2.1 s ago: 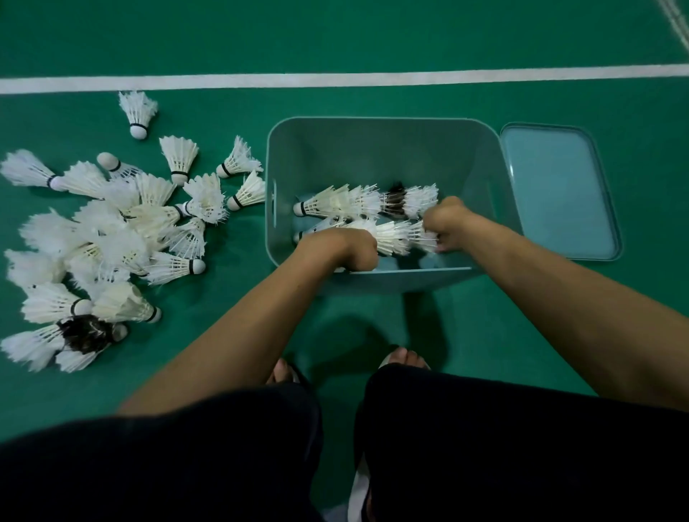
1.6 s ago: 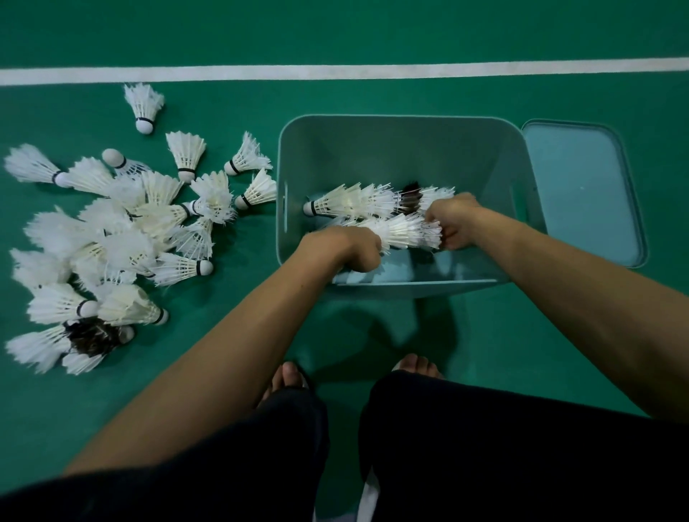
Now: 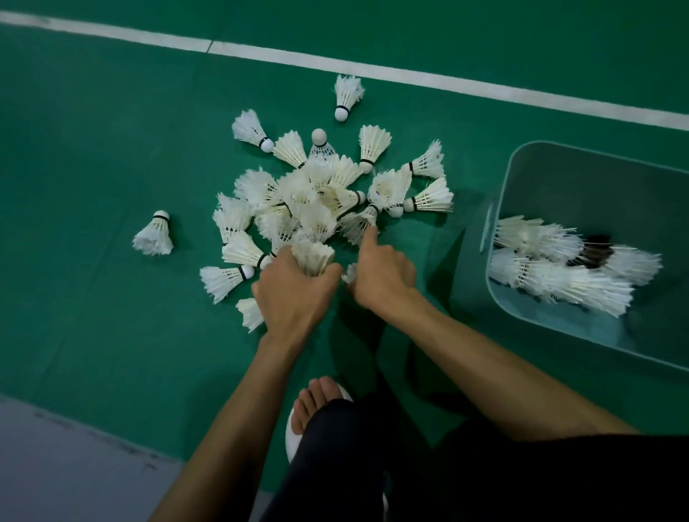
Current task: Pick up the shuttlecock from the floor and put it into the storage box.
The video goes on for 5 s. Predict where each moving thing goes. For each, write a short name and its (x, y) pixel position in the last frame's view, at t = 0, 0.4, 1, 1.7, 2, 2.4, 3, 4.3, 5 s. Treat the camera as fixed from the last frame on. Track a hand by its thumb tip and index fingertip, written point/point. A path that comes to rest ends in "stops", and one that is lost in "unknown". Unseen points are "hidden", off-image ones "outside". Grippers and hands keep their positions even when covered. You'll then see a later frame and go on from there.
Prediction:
black feather shuttlecock: (313, 271) (394, 278) (587, 318) (501, 301) (515, 306) (530, 306) (525, 267) hidden (579, 289)
cream feather shuttlecock: (311, 257) (368, 213) (641, 265) (560, 251) (587, 260) (620, 290) (495, 303) hidden (498, 298)
white feather shuttlecock: (350, 274) (417, 183) outside (654, 303) (662, 305) hidden hidden hidden hidden
left hand: (334, 264)/(310, 270) (394, 209)/(375, 228) (638, 297)/(602, 271) (590, 266)/(516, 262) (602, 282)/(539, 288) (614, 290)/(556, 268) (537, 226)/(539, 230) (614, 317)/(608, 273) (622, 206)/(618, 234)
right hand: (358, 275)/(371, 234) (405, 201)/(433, 185) outside (669, 293)/(670, 296) outside (621, 282)/(631, 291) (518, 291)/(519, 297) (631, 302)/(635, 298) (593, 281)/(608, 283)

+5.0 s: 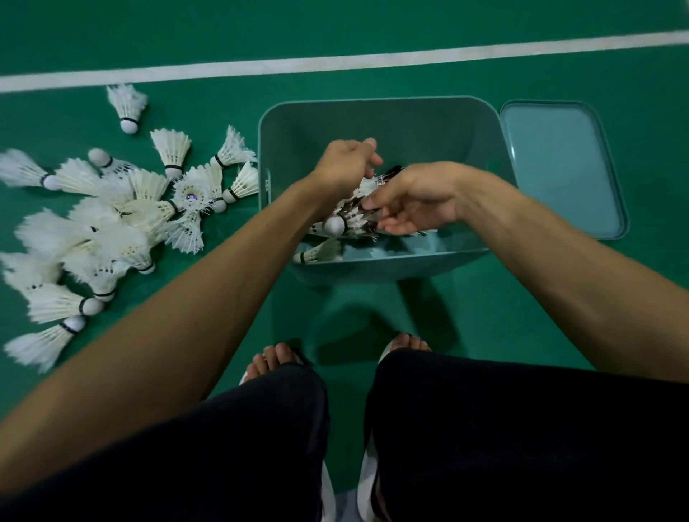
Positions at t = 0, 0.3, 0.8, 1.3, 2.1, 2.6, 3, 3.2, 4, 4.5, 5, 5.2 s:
black feather shuttlecock: (357, 221) (373, 244) (353, 253) (349, 252) stops
frayed white shuttlecock: (184, 231) (184, 231) (184, 231) (184, 231) (184, 231) (184, 231) (183, 234) (182, 242) (398, 223) (358, 252) stops
white feather shuttlecock: (99, 273) (99, 273) (99, 273) (99, 273) (99, 273) (82, 260) (69, 250) (69, 254) (350, 197) (325, 191) (361, 192) (365, 192)
white feather shuttlecock: (131, 249) (131, 249) (131, 249) (131, 249) (131, 249) (126, 245) (132, 242) (125, 267) (364, 215) (347, 214) (374, 216) (374, 224)
left hand: (367, 140)/(377, 165) (350, 160)/(353, 168) (320, 193)/(326, 195) (337, 225)/(342, 229) (334, 210)/(367, 220) (134, 277)/(119, 276) (141, 249)/(99, 241) (130, 271)/(95, 256) (359, 230)/(360, 196) (334, 223)/(301, 154) (372, 235)/(364, 210) (366, 235)/(371, 218)
right hand: (363, 210)/(370, 208) (373, 229)/(386, 226) (355, 243)/(351, 244) (363, 236)/(381, 242) (432, 203)/(439, 208) (166, 253)/(156, 247) (194, 264)/(179, 233) (172, 267)/(183, 237) (389, 205)/(403, 208) (365, 240)/(365, 245) (395, 223)/(385, 212) (398, 244)/(386, 240)

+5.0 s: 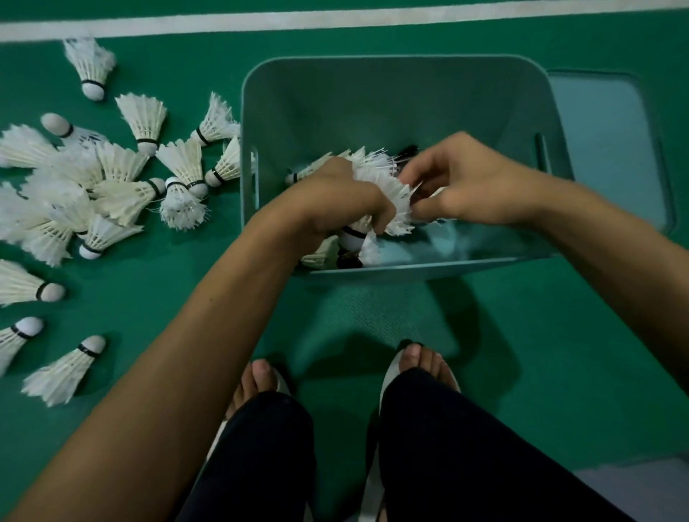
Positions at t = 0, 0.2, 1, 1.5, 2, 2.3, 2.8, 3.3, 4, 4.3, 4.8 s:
white feather shuttlecock: (371, 178) (377, 177) (364, 174) (350, 197) (398, 199) (415, 193) (402, 245) (400, 249) (394, 246) stops
white feather shuttlecock: (385, 207) (385, 216) (408, 238) (385, 251) stops
white feather shuttlecock: (62, 372) (62, 372) (62, 372) (62, 372) (62, 372) (62, 372) (62, 372) (62, 372) (62, 372) (74, 337) (94, 275)
left hand: (384, 234)/(373, 200) (377, 233)/(383, 210) (366, 223)/(371, 193) (349, 227)/(333, 197) (393, 234)/(396, 185) (417, 236)/(408, 191) (340, 237)/(356, 254) (340, 231)/(364, 226) (136, 187)/(167, 165) (86, 338)/(77, 305) (90, 275)/(59, 249)
right hand: (412, 218)/(400, 203) (414, 243)/(400, 238) (423, 239)/(427, 234) (393, 258)/(393, 253) (409, 212)/(416, 206) (424, 216)/(426, 209) (420, 245)/(424, 245) (398, 236)/(421, 241) (187, 147)/(188, 177) (120, 261)/(123, 266) (177, 227)/(171, 207)

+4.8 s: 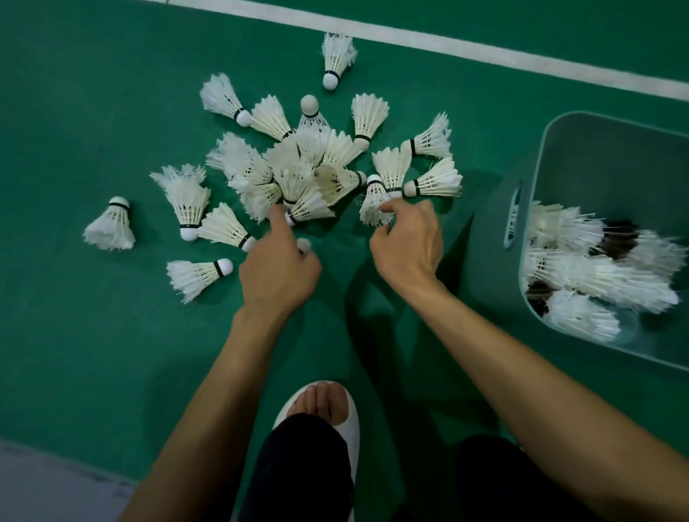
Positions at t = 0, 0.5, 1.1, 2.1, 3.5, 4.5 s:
frayed white shuttlecock: (376, 202) (381, 201) (656, 173) (625, 328) (679, 348) (679, 348)
white feather shuttlecock: (300, 246) (310, 204) (593, 191) (617, 276) outside outside
white feather shuttlecock: (291, 178) (287, 162) (618, 159) (606, 266) (628, 283) outside
left hand: (304, 247)/(288, 216) (313, 220)/(300, 208) (618, 193)/(574, 180) (602, 291)/(571, 258) (606, 291)/(605, 293) outside/(685, 265)
right hand: (385, 229)/(381, 208) (376, 203)/(385, 180) outside (654, 343)/(658, 331) outside outside

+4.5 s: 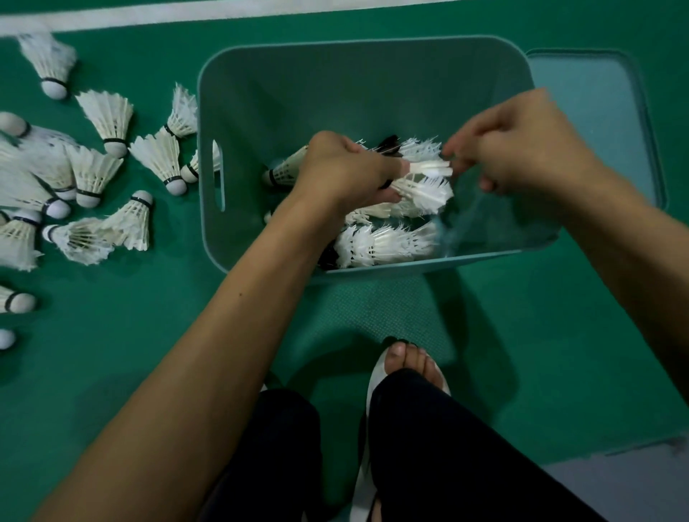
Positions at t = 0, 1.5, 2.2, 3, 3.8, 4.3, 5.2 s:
white feather shuttlecock: (422, 185) (426, 222) (442, 240) stops
white feather shuttlecock: (130, 222) (130, 222) (130, 222) hidden hidden (143, 236) (59, 175)
white feather shuttlecock: (81, 240) (81, 240) (81, 240) (81, 240) (98, 252) (38, 200) (69, 197)
white feather shuttlecock: (27, 194) (27, 194) (27, 194) (27, 194) (27, 194) (27, 194) (35, 214)
left hand: (408, 170)/(376, 166) (367, 229)/(382, 213) (356, 236)/(388, 226) (104, 189)/(137, 159) (79, 270)/(64, 227) (46, 215)/(49, 230) (58, 220)/(40, 218)
right hand: (463, 152)/(447, 159) (450, 205)/(449, 195) (426, 225)/(402, 229) (131, 152)/(133, 142) (82, 265)/(66, 202) (130, 248)/(132, 194) (15, 184)/(14, 187)

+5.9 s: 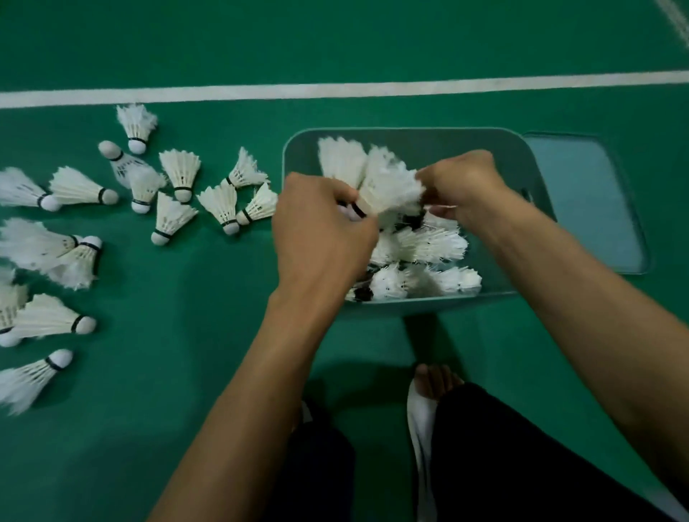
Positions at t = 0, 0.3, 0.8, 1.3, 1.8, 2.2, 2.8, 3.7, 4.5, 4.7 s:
white feather shuttlecock: (426, 194) (346, 197) (330, 195) stops
white feather shuttlecock: (385, 185) (391, 271) (397, 265) (400, 252) (412, 250) (394, 188) (355, 200) (359, 190) (359, 190) hidden
white feather shuttlecock: (342, 164) (364, 247) (371, 236) (372, 231) (380, 226) (379, 264) (383, 244) (384, 192) (375, 188) hidden
left hand: (370, 222)/(371, 220) (362, 282)/(360, 275) (375, 273)/(372, 262) (377, 272)/(376, 266) (402, 274)/(387, 259) (361, 286)/(360, 272) (356, 261)/(366, 257) (359, 246)/(334, 177) (358, 200)/(347, 169) (268, 162)/(264, 163)
right hand: (409, 179)/(416, 180) (364, 191)/(366, 189) (344, 185)/(352, 187) (391, 174)/(404, 189) (419, 229)/(424, 226) (415, 177)/(415, 185) (358, 189)/(365, 189) (390, 182)/(391, 185) (403, 141)/(402, 155) (329, 144)/(341, 156)

